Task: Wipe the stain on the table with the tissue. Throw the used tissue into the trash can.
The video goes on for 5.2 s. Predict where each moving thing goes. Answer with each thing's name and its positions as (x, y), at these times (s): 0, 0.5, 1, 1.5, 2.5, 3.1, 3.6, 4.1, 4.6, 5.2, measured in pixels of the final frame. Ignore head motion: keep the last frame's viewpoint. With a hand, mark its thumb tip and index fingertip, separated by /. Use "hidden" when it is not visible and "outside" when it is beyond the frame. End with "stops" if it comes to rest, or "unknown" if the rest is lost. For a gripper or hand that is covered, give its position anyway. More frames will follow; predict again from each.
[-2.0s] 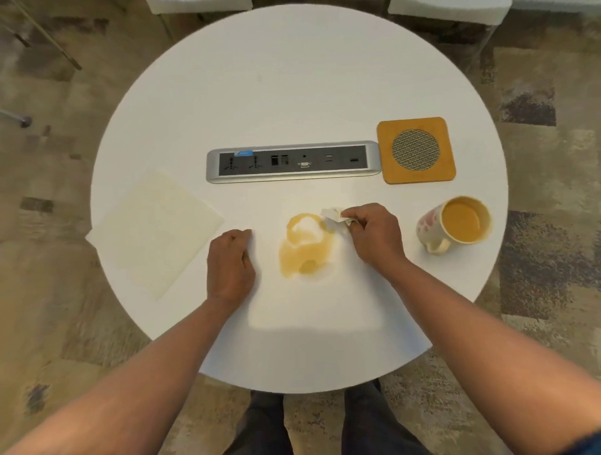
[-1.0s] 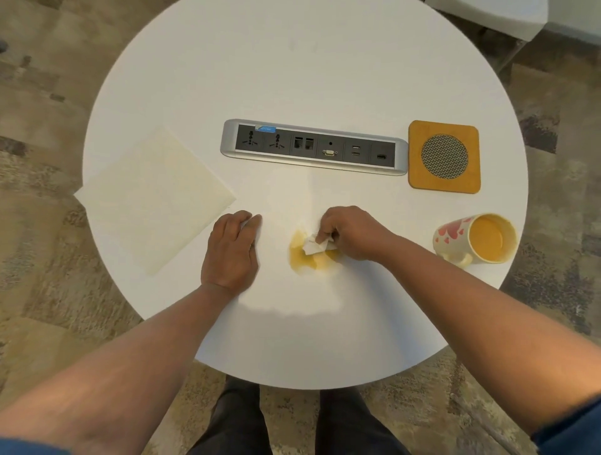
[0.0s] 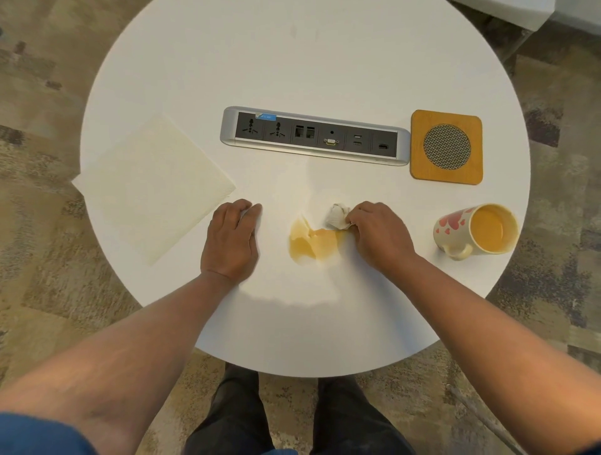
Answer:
small crumpled white tissue: (338, 217) (319, 202) (310, 233) (336, 203) (317, 244) (307, 243) (444, 286) (473, 330) hidden hidden
left hand: (246, 226)/(252, 208) (245, 227)/(252, 208) (245, 227)/(252, 209) (245, 227)/(252, 209) (244, 226)/(252, 209) (245, 227)/(253, 209) (315, 230)/(326, 222) (433, 289)/(440, 280) (440, 290)/(445, 280) (428, 295)/(442, 286)
right hand: (363, 225)/(352, 221) (332, 209)/(314, 198) (335, 229)/(312, 230) (354, 209)/(336, 199) (318, 253)/(316, 255) (315, 248)/(307, 238) (447, 296)/(444, 279) (471, 339)/(475, 331) (453, 352)/(452, 335) (495, 300)/(486, 311)

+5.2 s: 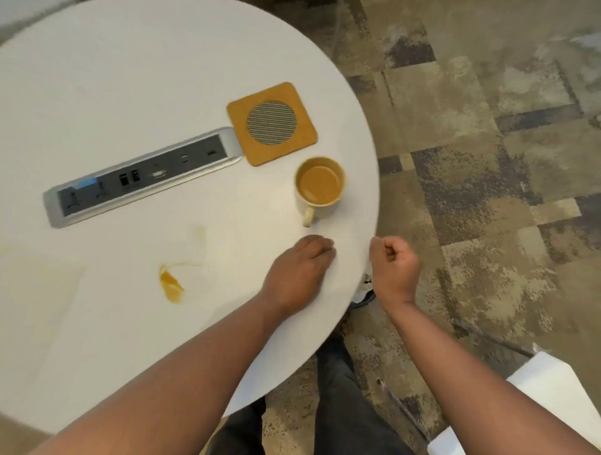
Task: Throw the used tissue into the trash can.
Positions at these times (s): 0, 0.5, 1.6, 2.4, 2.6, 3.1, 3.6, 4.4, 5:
large white paper tissue: (28, 305) (28, 305) (134, 291) (143, 286) (138, 285) (127, 230) (205, 228) (210, 261) (217, 271)
left hand: (319, 266)/(327, 252) (139, 281)/(138, 262) (78, 313)/(47, 296) (75, 329)/(51, 298) (55, 325)/(50, 315) (14, 292)/(27, 284) (132, 274)/(146, 240) (172, 315)/(174, 274) (78, 297)/(66, 278)
right hand: (375, 240)/(372, 254) (230, 252)/(220, 241) (90, 289)/(95, 294) (112, 282)/(107, 275) (106, 280)/(111, 287) (109, 218)/(94, 228) (207, 239)/(184, 220) (207, 282)/(182, 267) (151, 299)/(195, 248)

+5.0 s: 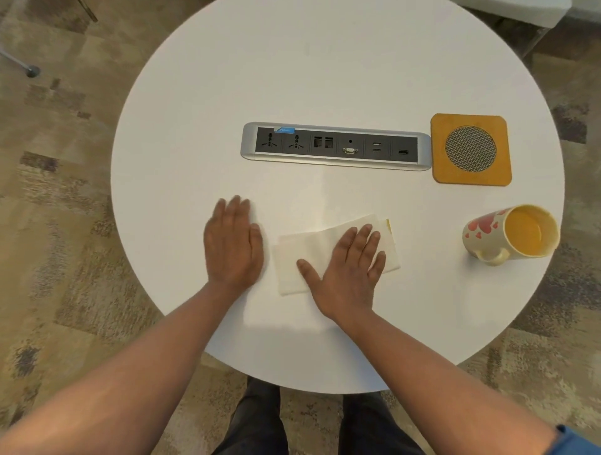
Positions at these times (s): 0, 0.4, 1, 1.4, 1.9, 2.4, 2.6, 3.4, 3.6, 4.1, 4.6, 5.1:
large white paper tissue: (331, 254) (336, 248) (353, 216) (370, 218) (374, 206) (287, 230) (299, 279) (386, 228) (353, 257) (345, 221) (384, 216) (362, 177)
right hand: (306, 259)/(356, 231) (317, 265)/(334, 233) (374, 209)/(367, 196) (393, 235)/(387, 227) (388, 223)/(390, 214) (311, 233)/(296, 232) (325, 273)/(309, 278) (401, 248)/(395, 236) (368, 276)/(361, 272) (357, 237)/(345, 220) (375, 231)/(379, 211) (369, 186)/(365, 184)

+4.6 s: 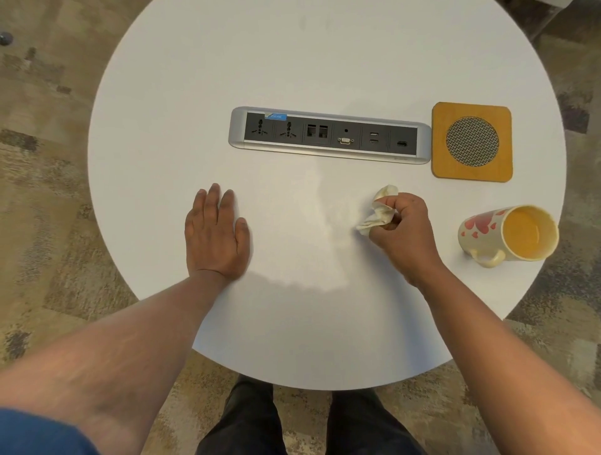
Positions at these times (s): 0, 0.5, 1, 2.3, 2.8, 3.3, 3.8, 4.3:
large white paper tissue: (378, 212) (357, 171) (296, 251) (399, 223) (282, 209) (344, 296) (462, 313) (511, 340)
left hand: (236, 222)/(224, 196) (236, 222)/(225, 195) (237, 221)/(224, 195) (237, 222)/(224, 196) (237, 222)/(224, 195) (239, 223)/(227, 193) (444, 319)/(460, 295) (494, 338)/(504, 323)
right hand: (369, 228)/(374, 207) (364, 180)/(360, 178) (318, 251)/(290, 250) (398, 228)/(394, 225) (297, 212)/(278, 205) (369, 299)/(342, 297) (466, 308)/(477, 306) (508, 346)/(515, 341)

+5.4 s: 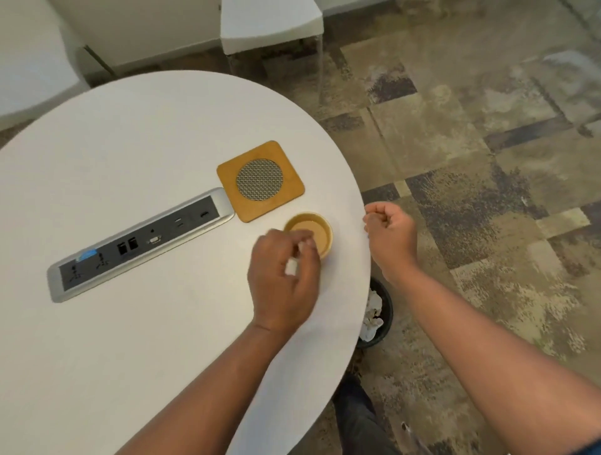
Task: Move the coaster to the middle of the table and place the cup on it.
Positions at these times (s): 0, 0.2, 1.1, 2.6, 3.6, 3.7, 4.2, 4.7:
square wooden coaster with mesh center: (260, 180) (260, 180) (251, 175) (183, 337) stops
left hand: (303, 240)/(309, 238) (245, 201)/(244, 192) (220, 214)/(212, 199) (142, 364)/(139, 357) (172, 360)/(176, 328) (195, 340)/(195, 308) (286, 266)/(278, 223) (288, 264)/(293, 225)
right hand: (371, 216)/(364, 209) (339, 188)/(332, 183) (284, 168)/(286, 159) (217, 332)/(219, 332) (212, 341)/(211, 316) (233, 322)/(235, 308) (288, 283)/(298, 275) (295, 272)/(281, 278)

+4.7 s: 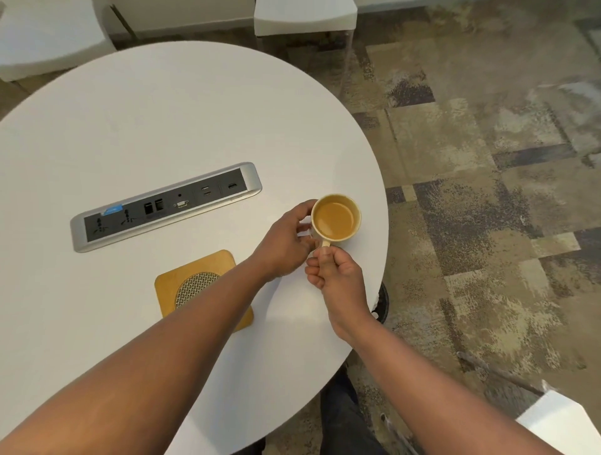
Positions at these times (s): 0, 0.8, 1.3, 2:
cream mug with pink hearts: (334, 220) (226, 268) (192, 297) (189, 297)
left hand: (313, 242)/(323, 206) (213, 301)/(200, 261) (186, 328)/(162, 294) (183, 329)/(161, 294)
right hand: (322, 248)/(309, 252) (225, 309)/(212, 324) (200, 333)/(188, 350) (195, 334)/(189, 349)

